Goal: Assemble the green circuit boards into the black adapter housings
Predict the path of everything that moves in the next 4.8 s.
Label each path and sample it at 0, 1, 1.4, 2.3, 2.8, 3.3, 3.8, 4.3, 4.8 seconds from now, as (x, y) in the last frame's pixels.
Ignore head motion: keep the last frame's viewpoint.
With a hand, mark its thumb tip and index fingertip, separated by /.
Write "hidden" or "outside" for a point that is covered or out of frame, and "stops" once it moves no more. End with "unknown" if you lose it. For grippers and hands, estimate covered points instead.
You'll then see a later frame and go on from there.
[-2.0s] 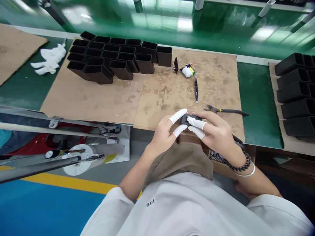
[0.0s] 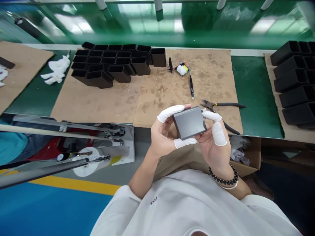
assembled black power adapter: (190, 123) (175, 128) (170, 125) (163, 121) (169, 114) (171, 113) (188, 119) (203, 107) (218, 17)
left hand: (199, 144)/(185, 109) (202, 153)/(183, 110) (198, 142)/(178, 100) (183, 127)/(185, 103) (195, 132)/(179, 99) (187, 131)/(184, 106) (180, 127)/(192, 117) (174, 103)/(172, 96) (163, 106)/(166, 111)
right hand: (210, 122)/(199, 115) (195, 111)/(191, 119) (189, 126)/(190, 95) (172, 120)/(175, 103) (200, 112)/(195, 105) (188, 125)/(179, 108) (194, 130)/(185, 112) (196, 126)/(196, 110) (216, 37)/(220, 24)

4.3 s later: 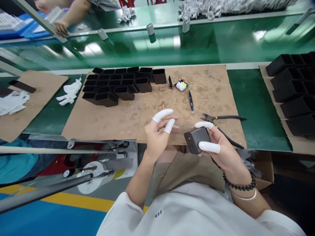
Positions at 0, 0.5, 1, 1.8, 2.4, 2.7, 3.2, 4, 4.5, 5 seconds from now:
assembled black power adapter: (197, 140) (209, 45) (181, 46) stops
green circuit board with plug cap: (181, 85) (181, 85) (181, 85) (226, 90) (227, 129) (217, 144) (207, 163) (204, 161) (201, 159) (198, 157)
black adapter housing: (143, 85) (143, 85) (143, 85) (171, 106) (176, 110) (184, 123) (183, 147) (185, 152) (187, 154) (184, 147)
left hand: (174, 122)/(172, 114) (164, 123)/(167, 127) (165, 123)/(170, 114) (169, 107)/(170, 97) (184, 117)/(172, 101) (189, 135)/(180, 109) (191, 164)/(195, 129) (190, 163)/(206, 136) (199, 171)/(205, 140) (199, 168)/(196, 131)
right hand: (196, 145)/(195, 127) (210, 57)/(212, 46) (187, 77)/(173, 75) (229, 95)/(225, 84) (235, 136)/(231, 118) (223, 154)/(213, 129) (206, 174)/(229, 154) (202, 173)/(217, 154) unknown

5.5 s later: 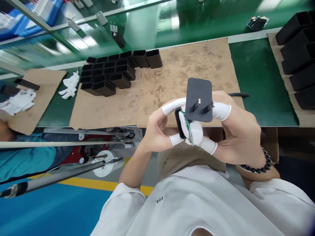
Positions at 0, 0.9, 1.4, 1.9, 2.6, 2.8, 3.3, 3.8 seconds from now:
green circuit board with plug cap: (190, 127) (181, 131) hidden hidden hidden hidden hidden hidden
black adapter housing: (175, 128) (169, 135) (167, 106) (153, 104) (150, 110) (147, 112) (134, 114) (140, 99)
right hand: (195, 127)/(185, 120) (190, 116)/(195, 107) (178, 107)/(175, 109) (172, 114)/(169, 111) (172, 101)/(167, 106) (173, 104)/(167, 108) (177, 117)/(181, 114) (162, 104)/(155, 92)

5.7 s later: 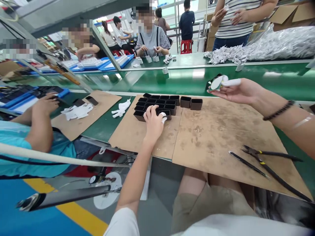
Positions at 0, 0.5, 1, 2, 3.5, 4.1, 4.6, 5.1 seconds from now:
black adapter housing: (165, 115) (212, 159) (221, 165) (236, 182) (234, 182) (235, 182) (237, 187) (235, 175)
green circuit board with plug cap: (217, 83) (305, 159) (253, 178) (264, 196) (267, 198) (268, 199) (273, 206) (280, 201)
left hand: (164, 119)/(166, 117) (203, 160)/(211, 143) (229, 178)/(221, 150) (254, 199)/(246, 165) (249, 204)/(245, 170) (248, 202)/(243, 170) (249, 205)/(244, 173) (242, 194)/(233, 160)
right hand: (220, 84)/(218, 83) (303, 167)/(290, 148) (244, 190)/(253, 168) (258, 207)/(259, 182) (253, 211)/(258, 180) (254, 218)/(258, 184) (249, 209)/(263, 192) (258, 206)/(270, 185)

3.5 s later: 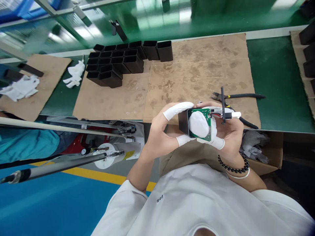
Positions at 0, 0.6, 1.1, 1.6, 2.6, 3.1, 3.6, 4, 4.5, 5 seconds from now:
black adapter housing: (185, 122) (186, 122) (188, 126) (190, 117) (186, 119) (187, 120) (188, 122) (187, 123) (187, 124) (189, 125)
green circuit board with plug cap: (200, 124) (198, 125) (199, 129) (213, 125) (197, 123) (201, 122) (205, 124) (203, 124) (201, 127) (200, 127)
left hand: (199, 137)/(194, 106) (199, 136)/(195, 108) (198, 138)/(196, 112) (196, 132)/(190, 103) (199, 138)/(195, 105) (202, 144)/(195, 106) (206, 144)/(197, 108) (204, 143)/(198, 108) (202, 146)/(195, 110) (198, 150)/(191, 111)
right hand: (194, 140)/(203, 113) (195, 145)/(204, 117) (196, 140)/(205, 123) (203, 137)/(214, 115) (194, 132)/(204, 114) (198, 135)/(204, 116) (202, 141)/(205, 116) (202, 142)/(203, 116) (197, 138)/(205, 117) (198, 137)/(206, 120)

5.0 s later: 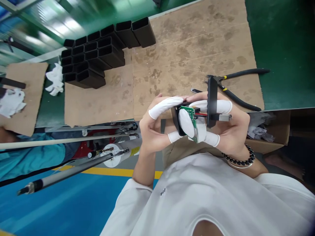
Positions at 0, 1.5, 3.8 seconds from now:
black adapter housing: (177, 120) (180, 111) (175, 92)
green circuit board with plug cap: (188, 123) (182, 105) hidden
left hand: (191, 147)/(178, 103) (194, 120)/(178, 95) outside
right hand: (188, 133)/(191, 114) (189, 104)/(185, 97) (177, 99)/(171, 95)

